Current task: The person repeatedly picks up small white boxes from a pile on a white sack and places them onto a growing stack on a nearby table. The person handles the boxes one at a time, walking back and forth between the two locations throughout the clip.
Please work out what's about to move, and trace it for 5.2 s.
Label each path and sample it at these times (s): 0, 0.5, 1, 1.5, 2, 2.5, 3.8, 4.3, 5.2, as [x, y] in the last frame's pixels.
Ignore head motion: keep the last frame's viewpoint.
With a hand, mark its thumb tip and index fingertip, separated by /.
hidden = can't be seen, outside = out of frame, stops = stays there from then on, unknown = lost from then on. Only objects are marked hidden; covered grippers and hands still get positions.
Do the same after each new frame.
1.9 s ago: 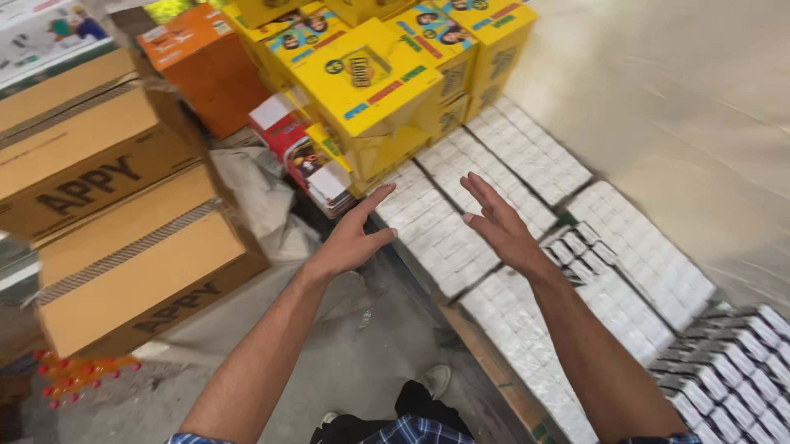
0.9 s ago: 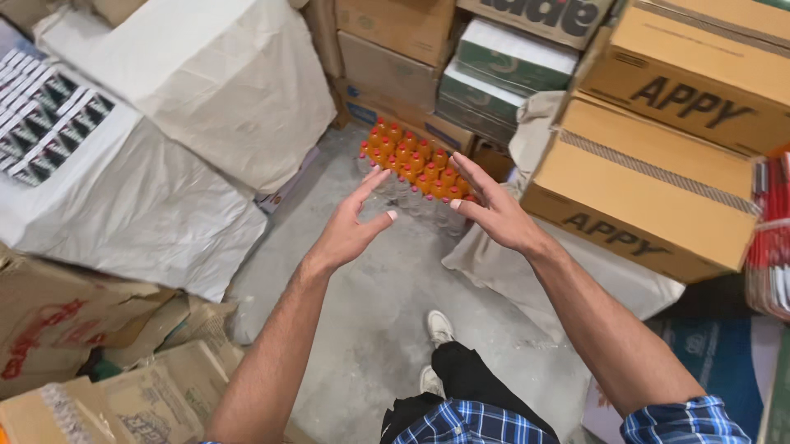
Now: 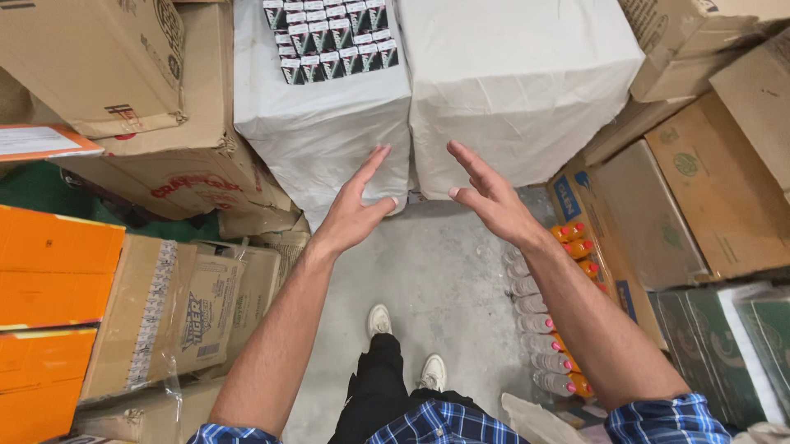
small black Appy carton with white top: [341, 31] [341, 31] [341, 31] [342, 41] [348, 28] [382, 19] outside outside outside
left hand: [392, 206]/[390, 148] [342, 111]/[339, 67] [334, 75]/[328, 49] [348, 72]/[332, 57] [347, 56]/[336, 35] [361, 42]/[370, 18] outside outside outside
right hand: [452, 193]/[452, 142] [389, 101]/[394, 63] [363, 61]/[375, 37] [354, 56]/[351, 39] [360, 43]/[359, 25] [389, 41]/[395, 19] outside outside outside

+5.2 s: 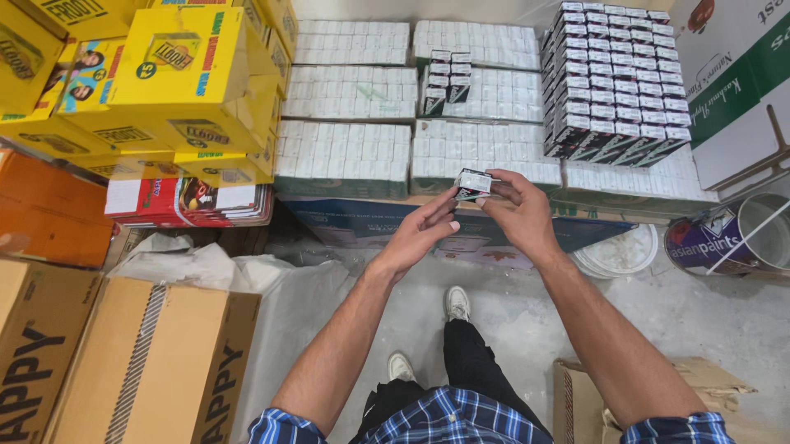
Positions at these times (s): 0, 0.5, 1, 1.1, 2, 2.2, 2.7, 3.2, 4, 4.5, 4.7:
small black Appy carton with white top: [473, 185] [485, 133] [465, 107] [463, 105] [451, 98] stops
left hand: [461, 225]/[457, 187] [484, 160]/[468, 139] [470, 136]/[452, 117] [467, 132]/[450, 115] [456, 134]/[450, 117] [439, 116]/[427, 89] [371, 150]/[353, 114] [239, 443]/[189, 412] outside outside outside
right hand: [481, 204]/[491, 173] [489, 154]/[493, 133] [472, 128]/[472, 108] [471, 127]/[471, 107] [469, 134]/[468, 121] [468, 109]/[465, 90] [417, 114]/[389, 87] [289, 331]/[242, 316] outside outside outside

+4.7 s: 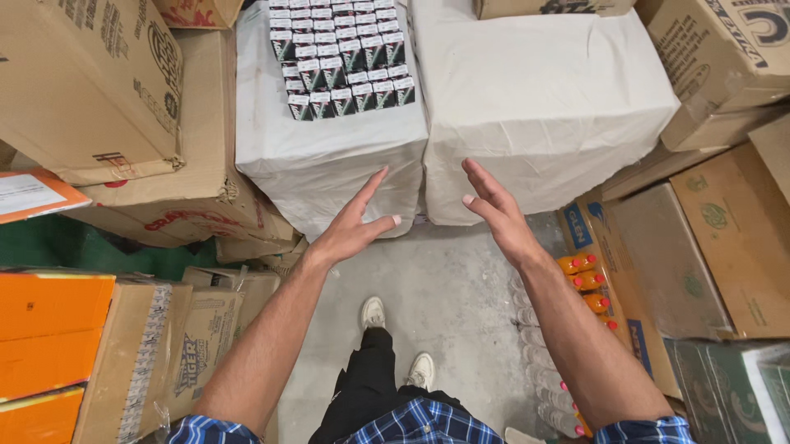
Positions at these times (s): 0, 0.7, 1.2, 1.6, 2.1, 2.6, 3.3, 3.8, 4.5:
small black Appy carton with white top: [332, 69] [332, 69] [338, 84] [337, 68] [380, 70] [456, 164] outside outside outside
left hand: [399, 222]/[388, 167] [325, 106]/[319, 73] [324, 105]/[318, 71] [322, 96]/[318, 67] [368, 101]/[364, 71] [428, 189]/[442, 157] outside outside outside
right hand: [466, 201]/[468, 161] [346, 91]/[356, 63] [344, 97]/[352, 84] [346, 82]/[356, 68] [386, 83]/[392, 55] [461, 179]/[479, 153] outside outside outside

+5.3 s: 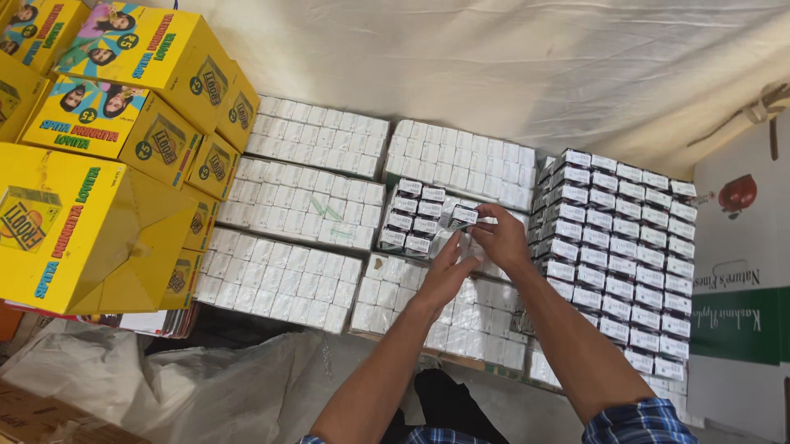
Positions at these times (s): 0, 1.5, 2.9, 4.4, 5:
left hand: [479, 258]/[458, 232] [254, 383]/[200, 336] outside outside unknown
right hand: [474, 232]/[476, 209] [301, 311]/[275, 262] outside outside outside

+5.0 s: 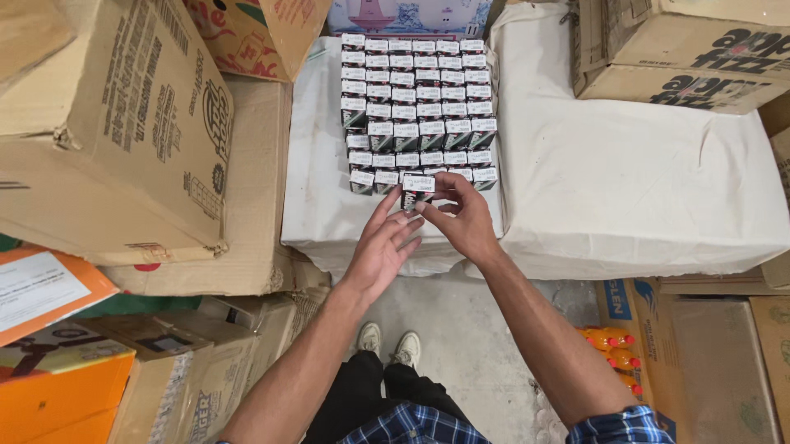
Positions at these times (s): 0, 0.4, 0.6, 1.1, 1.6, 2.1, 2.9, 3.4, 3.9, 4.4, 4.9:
small black Appy carton with white top: [417, 190] [446, 265] [454, 333] outside outside hidden hidden outside outside hidden hidden
left hand: [406, 224]/[398, 188] [417, 281]/[424, 241] [420, 340]/[435, 295] outside outside outside outside outside outside unknown
right hand: [419, 208]/[433, 178] [448, 268]/[460, 234] [457, 327]/[473, 292] outside outside outside outside outside outside unknown

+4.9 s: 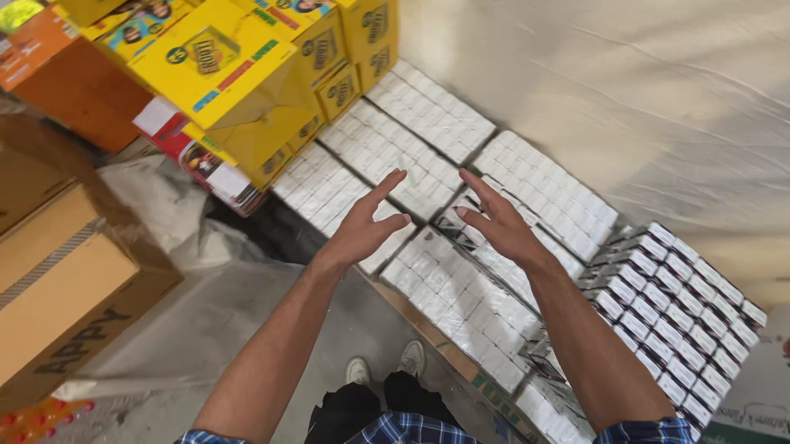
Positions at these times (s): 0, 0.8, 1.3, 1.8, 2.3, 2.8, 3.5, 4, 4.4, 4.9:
left hand: [409, 220]/[406, 171] outside outside outside outside outside outside outside outside outside
right hand: [457, 211]/[460, 169] [40, 432]/[6, 387] outside outside outside outside outside outside outside outside

